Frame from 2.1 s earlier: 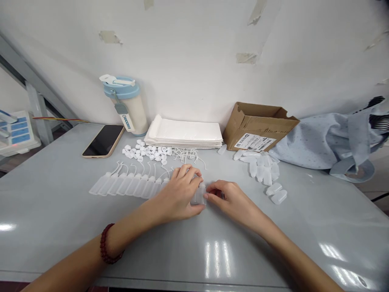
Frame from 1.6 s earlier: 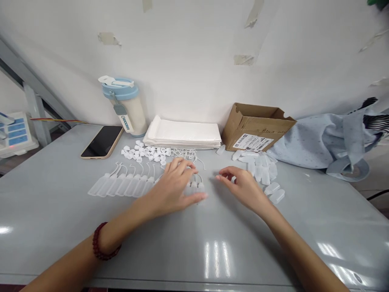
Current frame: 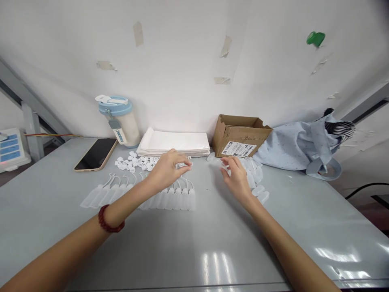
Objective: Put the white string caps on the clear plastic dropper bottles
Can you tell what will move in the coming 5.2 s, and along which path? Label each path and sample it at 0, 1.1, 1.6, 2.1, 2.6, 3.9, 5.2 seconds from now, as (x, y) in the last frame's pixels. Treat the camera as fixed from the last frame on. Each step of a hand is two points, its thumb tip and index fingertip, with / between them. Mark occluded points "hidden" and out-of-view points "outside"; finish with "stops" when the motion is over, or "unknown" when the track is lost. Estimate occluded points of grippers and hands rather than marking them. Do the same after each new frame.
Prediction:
clear plastic dropper bottle: (225, 166) (197, 187) (194, 190) (194, 192) (194, 194) (198, 193) (198, 199)
white string cap: (188, 161) (188, 185) (190, 185) (190, 186) (190, 187) (195, 181) (197, 188)
left hand: (191, 166)/(191, 168) (189, 189)/(188, 192) (189, 185)/(190, 185) (190, 189)/(188, 187) (192, 191)/(193, 191) (200, 204)/(197, 182) (197, 208)/(201, 190)
right hand: (224, 168)/(218, 160) (199, 181)/(201, 185) (192, 190)/(190, 193) (190, 195)/(193, 192) (188, 197)/(193, 189) (194, 187)/(195, 185) (199, 199)/(203, 203)

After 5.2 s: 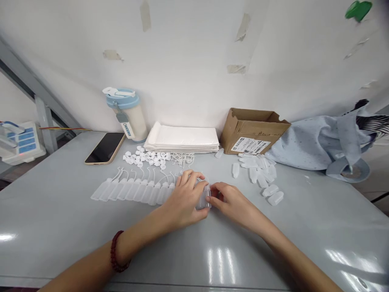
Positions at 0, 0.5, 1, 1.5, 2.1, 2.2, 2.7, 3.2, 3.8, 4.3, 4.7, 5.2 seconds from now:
clear plastic dropper bottle: (236, 170) (236, 170) (236, 170) (236, 170) (236, 170) (236, 170) (230, 170) (226, 169) (226, 169) (224, 168) (209, 180) (208, 181)
white string cap: hidden hidden hidden hidden hidden hidden (188, 155) (183, 143) (185, 152) (189, 154) (197, 171) (200, 173)
left hand: (206, 206)/(209, 188) (206, 206)/(208, 188) (206, 207)/(208, 189) (202, 202)/(201, 176) (182, 167)/(184, 161) (183, 164)/(185, 159) (189, 156)/(189, 159) (184, 142)/(183, 145) (185, 151)/(182, 155) (190, 153)/(186, 156) (192, 173)/(193, 173) (196, 179)/(200, 177)
right hand: (208, 197)/(212, 201) (208, 196)/(214, 200) (208, 196)/(207, 192) (208, 194)/(207, 189) (249, 172)/(231, 162) (248, 173)/(230, 165) (239, 174)/(224, 170) (235, 173)/(226, 170) (233, 173)/(227, 170) (229, 173)/(223, 167) (210, 187)/(206, 178) (208, 187)/(205, 180)

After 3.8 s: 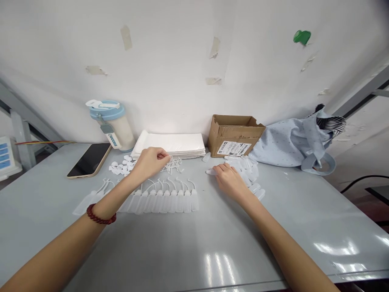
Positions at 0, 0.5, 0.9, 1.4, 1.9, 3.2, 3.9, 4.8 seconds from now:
clear plastic dropper bottle: (211, 171) (209, 170) (191, 184) (190, 184) (189, 186) (188, 188) (186, 191) (189, 193)
white string cap: (171, 158) (175, 160) (182, 175) (185, 178) (184, 179) (189, 176) (190, 180) (194, 180)
left hand: (171, 157)/(169, 162) (175, 159)/(172, 162) (178, 178)/(179, 178) (181, 184)/(185, 182) (183, 184)/(188, 184) (183, 185)/(186, 178) (195, 202)/(196, 182) (196, 206)/(196, 187)
right hand: (219, 175)/(214, 173) (215, 175)/(210, 170) (195, 190)/(192, 182) (194, 190)/(191, 183) (193, 192)/(189, 183) (194, 187)/(186, 179) (193, 185)/(185, 185) (196, 180)/(196, 195)

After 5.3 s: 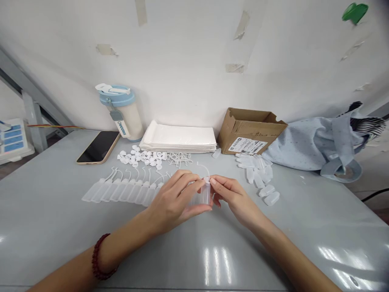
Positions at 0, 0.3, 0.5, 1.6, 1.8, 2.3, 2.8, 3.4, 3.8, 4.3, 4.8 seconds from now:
clear plastic dropper bottle: (205, 192) (205, 192) (205, 192) (205, 196) (205, 195) (210, 192) (215, 196) (211, 195) stops
white string cap: (207, 178) (207, 177) (206, 178) (204, 181) (204, 181) (210, 179) (214, 185) stops
left hand: (210, 206)/(208, 187) (209, 205)/(207, 189) (210, 206)/(208, 187) (211, 208)/(206, 184) (211, 208)/(206, 184) (214, 203)/(212, 183) (218, 208)/(214, 188) (216, 207)/(210, 190) (214, 209)/(208, 189) stops
right hand: (209, 178)/(206, 195) (209, 178)/(210, 198) (208, 178)/(207, 196) (204, 185)/(202, 189) (202, 188)/(202, 189) (209, 184)/(209, 192) (215, 193)/(224, 202) (214, 196)/(221, 202) (214, 193)/(218, 201) (214, 192)/(215, 198) (215, 194)/(216, 201)

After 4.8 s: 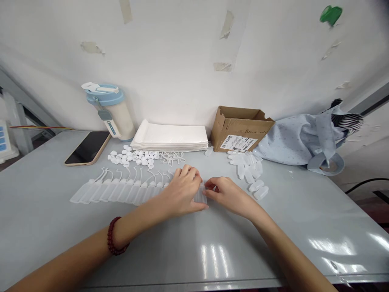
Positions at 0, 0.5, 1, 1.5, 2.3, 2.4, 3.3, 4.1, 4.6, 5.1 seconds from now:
clear plastic dropper bottle: (209, 151) (209, 151) (209, 151) (209, 152) (200, 166) (195, 170) (187, 178) (188, 180) (186, 183) (189, 185)
white string cap: hidden hidden hidden (185, 153) (180, 170) (181, 171) (179, 175) (188, 169) (187, 172) (190, 173)
left hand: (207, 207)/(201, 187) (204, 203)/(195, 183) (175, 156)/(177, 156) (182, 150)/(182, 154) (174, 169)/(173, 177) (174, 171)/(173, 179) (177, 176)/(178, 180) (182, 191)/(188, 178) (180, 187)/(188, 179) (189, 198)/(192, 172)
right hand: (206, 191)/(207, 197) (206, 189)/(207, 194) (226, 164)/(221, 154) (217, 154)/(209, 148) (203, 169)/(203, 163) (199, 175)/(197, 167) (192, 185)/(184, 172) (190, 186)/(191, 173) (188, 188)/(191, 177) (187, 188)/(193, 177)

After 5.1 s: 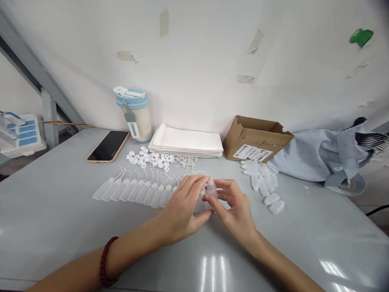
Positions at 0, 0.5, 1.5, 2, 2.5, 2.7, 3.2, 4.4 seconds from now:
clear plastic dropper bottle: (211, 193) (212, 201) (213, 200) (223, 202) stops
white string cap: (210, 181) (211, 187) (214, 186) (221, 189) (226, 191) stops
left hand: (207, 206)/(213, 180) (209, 206)/(219, 186) (211, 207)/(217, 186) (223, 212)/(223, 194) (228, 212)/(226, 196) (227, 211)/(223, 197) (225, 210)/(219, 197) (189, 160)/(184, 164)
right hand: (207, 195)/(212, 185) (216, 186)/(210, 187) (216, 189)/(212, 189) (225, 191)/(223, 195) (233, 190)/(234, 204) (232, 193)/(234, 205) (231, 195)/(232, 203) (251, 177)/(245, 177)

